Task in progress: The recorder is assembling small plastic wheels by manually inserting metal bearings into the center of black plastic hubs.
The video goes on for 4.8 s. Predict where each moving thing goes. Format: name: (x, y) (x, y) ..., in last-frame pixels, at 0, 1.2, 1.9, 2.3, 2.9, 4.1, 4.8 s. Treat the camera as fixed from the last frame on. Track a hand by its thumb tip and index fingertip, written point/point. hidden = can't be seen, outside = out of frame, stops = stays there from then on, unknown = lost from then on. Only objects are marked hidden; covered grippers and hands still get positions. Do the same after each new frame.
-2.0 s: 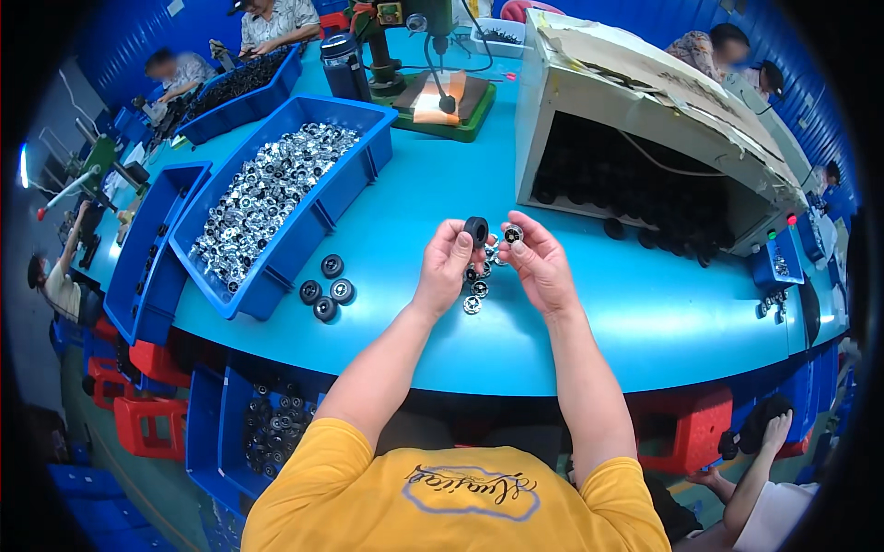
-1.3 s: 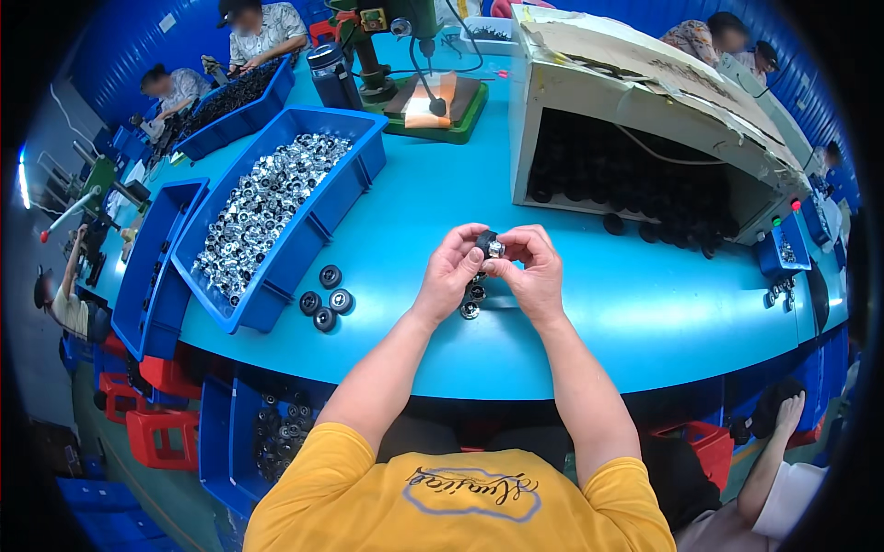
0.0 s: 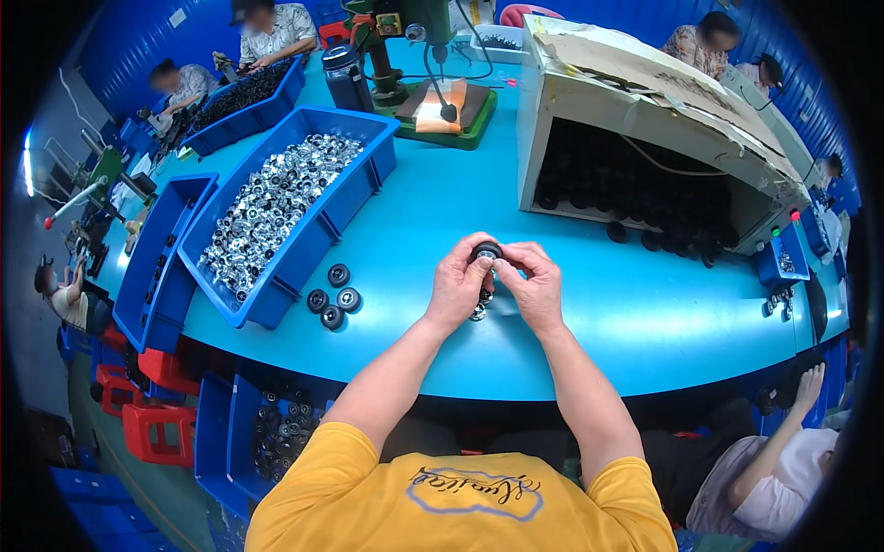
left hand: (488, 259)/(492, 242) (491, 260)/(495, 239) (487, 255)/(497, 247) (491, 261)/(495, 238) (488, 267)/(497, 239) (497, 273)/(504, 238) (504, 275)/(504, 236)
right hand: (494, 267)/(497, 251) (500, 258)/(502, 252) (488, 265)/(496, 263) (495, 257)/(497, 252) (496, 260)/(497, 253) (505, 257)/(505, 253) (508, 253)/(505, 250)

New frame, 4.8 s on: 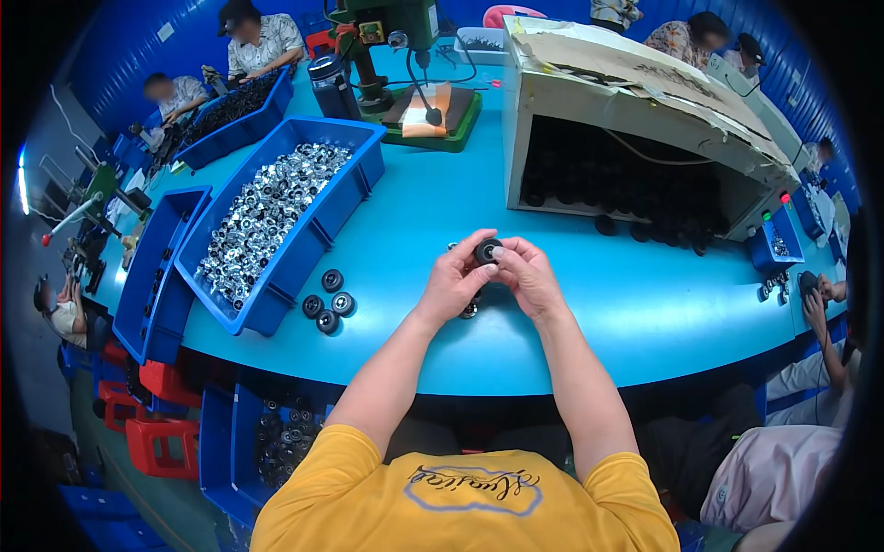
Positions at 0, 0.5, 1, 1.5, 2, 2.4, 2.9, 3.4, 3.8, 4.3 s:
black plastic wheel: (488, 251) (482, 253) (479, 255) (416, 231) (332, 264) stops
shiny metal bearing: (490, 253) (485, 254) (480, 256) (415, 231) (385, 243) (363, 251) (338, 261) stops
black plastic wheel: (605, 225) (605, 225) (605, 225) (605, 225) (605, 225) (606, 224) (543, 229) (498, 243) (491, 243) (500, 247)
left hand: (493, 272)/(491, 234) (492, 272)/(484, 240) (480, 271)/(475, 242) (427, 245)/(408, 224) (340, 271)/(322, 257) (337, 265)/(319, 252) (456, 253)/(461, 236) (505, 260)/(494, 254) (494, 257)/(487, 254) (501, 262)/(494, 260)
right hand: (495, 250)/(492, 248) (498, 252)/(481, 251) (483, 263)/(482, 251) (519, 237)/(515, 231) (530, 230)/(527, 224) (605, 237)/(609, 227) (534, 242)/(542, 240) (506, 247)/(500, 251) (500, 246)/(491, 254) (513, 247)/(506, 255)

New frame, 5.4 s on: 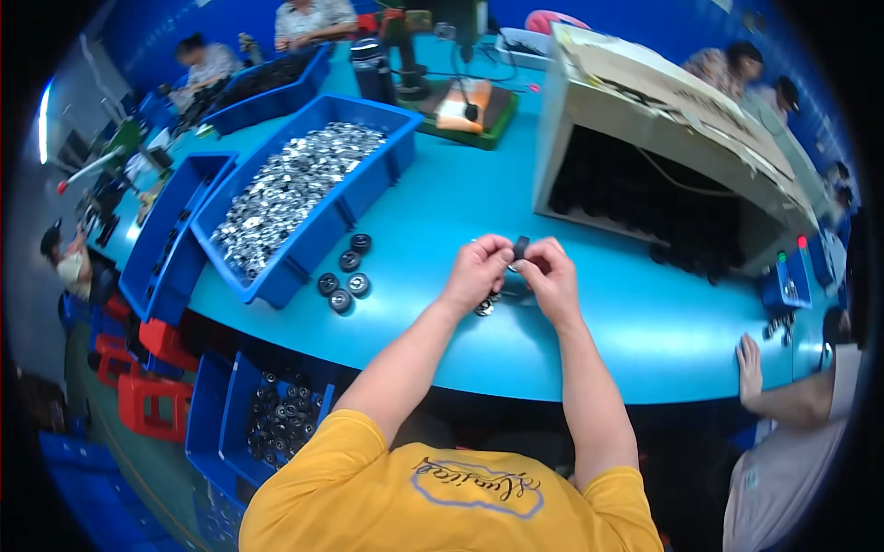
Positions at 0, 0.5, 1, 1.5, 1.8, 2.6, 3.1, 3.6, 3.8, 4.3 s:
black plastic wheel: (521, 248) (495, 232) (505, 239) (518, 249) (520, 248) (515, 250) (520, 250) (520, 251) (530, 250) (530, 253)
shiny metal bearing: hidden hidden (535, 255) (527, 251) (528, 252) (515, 254) (520, 254) (527, 253) stops
left hand: (510, 251)/(512, 254) (489, 234)/(496, 237) (496, 239)/(501, 241) (513, 252)/(515, 239) (512, 252)/(521, 238) (508, 251)/(516, 240) (516, 253)/(522, 239) (516, 254)/(520, 234) (523, 262)/(530, 236) (525, 268)/(530, 241)
right hand: (517, 266)/(524, 263) (530, 254)/(534, 248) (528, 264)/(533, 246) (525, 265)/(535, 239) (524, 264)/(533, 247) (518, 261)/(521, 245) (520, 257)/(527, 248) (519, 257)/(527, 252) (529, 254)/(535, 250) (529, 257)/(535, 254)

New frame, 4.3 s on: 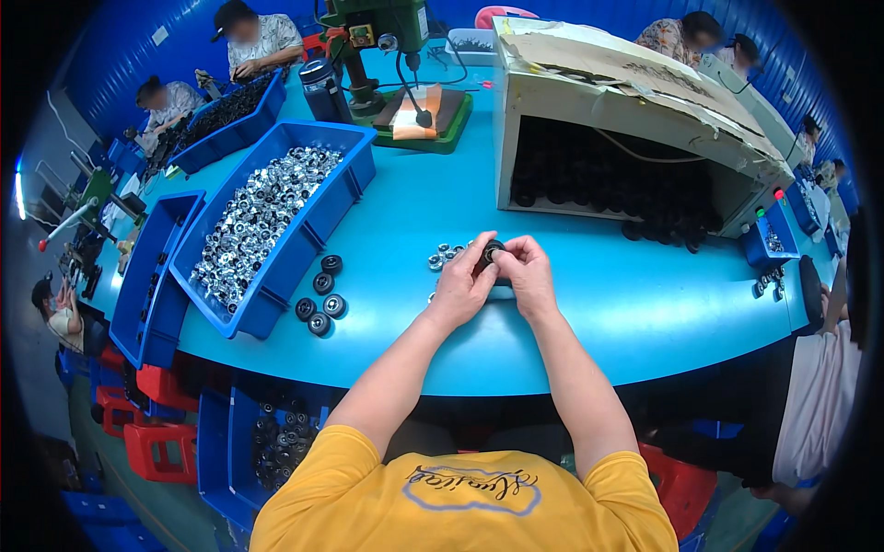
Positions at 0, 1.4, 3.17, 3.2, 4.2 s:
black plastic wheel: (493, 251) (450, 244) (349, 288) stops
shiny metal bearing: (495, 254) (451, 242) (349, 287) stops
left hand: (492, 266)/(492, 239) (471, 250)/(447, 233) (460, 292)/(444, 253) (463, 287)/(444, 246) (497, 263)/(493, 251)
right hand: (495, 255)/(501, 251) (505, 244)/(498, 239) (485, 261)/(470, 244) (487, 262)/(474, 246) (617, 234)/(624, 229)

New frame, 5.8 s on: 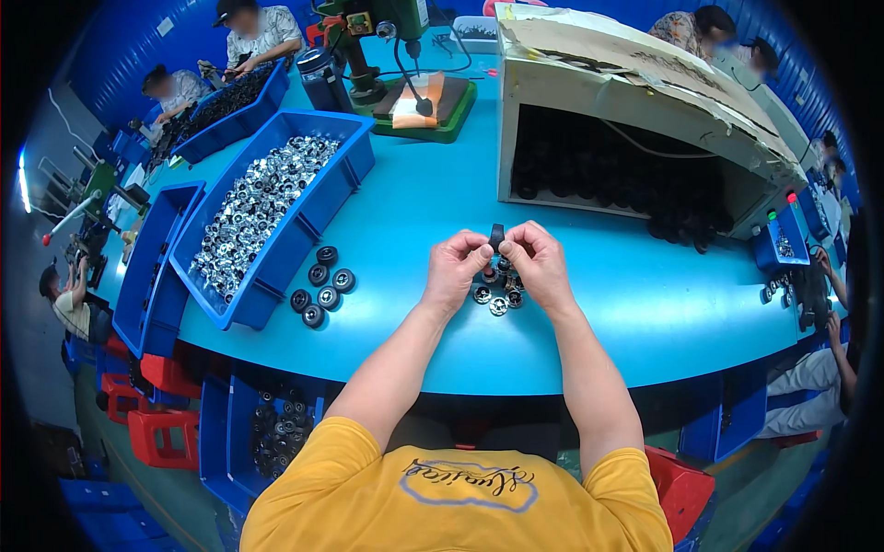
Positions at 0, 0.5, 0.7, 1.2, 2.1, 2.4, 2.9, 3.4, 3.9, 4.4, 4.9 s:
black plastic wheel: (497, 237) (496, 238) (499, 238) (497, 236) (499, 238) (456, 225) (466, 225) (452, 231) (447, 232) (448, 231) (457, 230)
shiny metal bearing: hidden hidden hidden hidden hidden hidden (559, 259) (585, 346) (598, 407) (620, 351) (550, 238)
left hand: (489, 249)/(491, 247) (483, 243)/(490, 244) (493, 248)/(494, 249) (499, 253)/(491, 249) (491, 248)/(493, 250) (440, 222)/(457, 225) (445, 220)/(459, 220) (433, 220)/(447, 220) (425, 221)/(442, 221) (430, 220)/(445, 222) (442, 224)/(453, 225)
right hand: (497, 247)/(502, 248) (490, 255)/(502, 254) (495, 253)/(502, 255) (503, 244)/(498, 247) (497, 255)/(504, 249) (544, 245)/(546, 235) (548, 272)/(554, 259) (627, 433)/(629, 428) (590, 415)/(590, 409) (609, 363)/(614, 342) (540, 239)/(539, 231)

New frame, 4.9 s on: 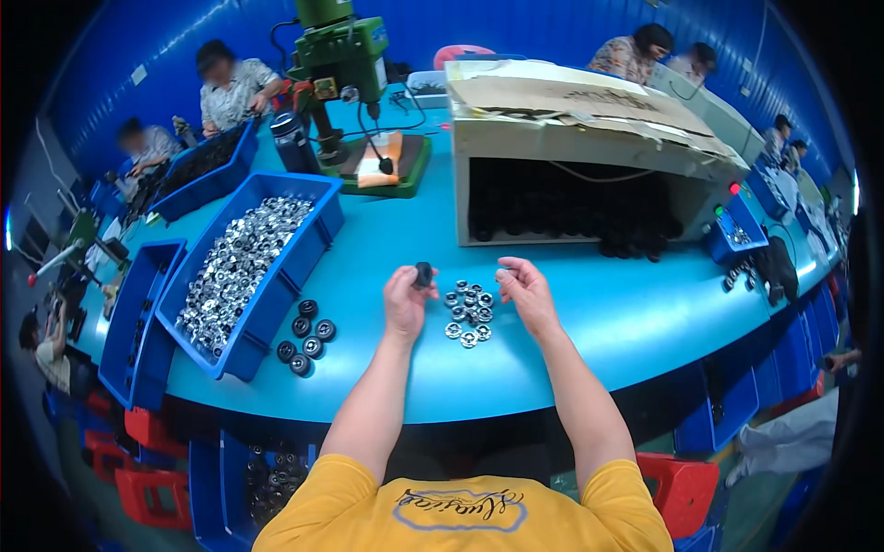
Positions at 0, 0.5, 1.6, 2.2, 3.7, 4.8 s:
black plastic wheel: (423, 275) (419, 277) (438, 271) (444, 273) (439, 276) (454, 275)
shiny metal bearing: (507, 272) (508, 279) (450, 270) (451, 270) (439, 280) (456, 280)
left hand: (410, 271)/(419, 271) (406, 272)/(415, 272) (423, 272)/(427, 261) (429, 273)/(440, 260) (442, 276)/(444, 266) (451, 284)/(456, 263)
right hand: (498, 274)/(497, 267) (510, 273)/(508, 274) (449, 280)/(451, 257) (449, 285)/(459, 275) (447, 283)/(448, 276) (460, 279)/(461, 273)

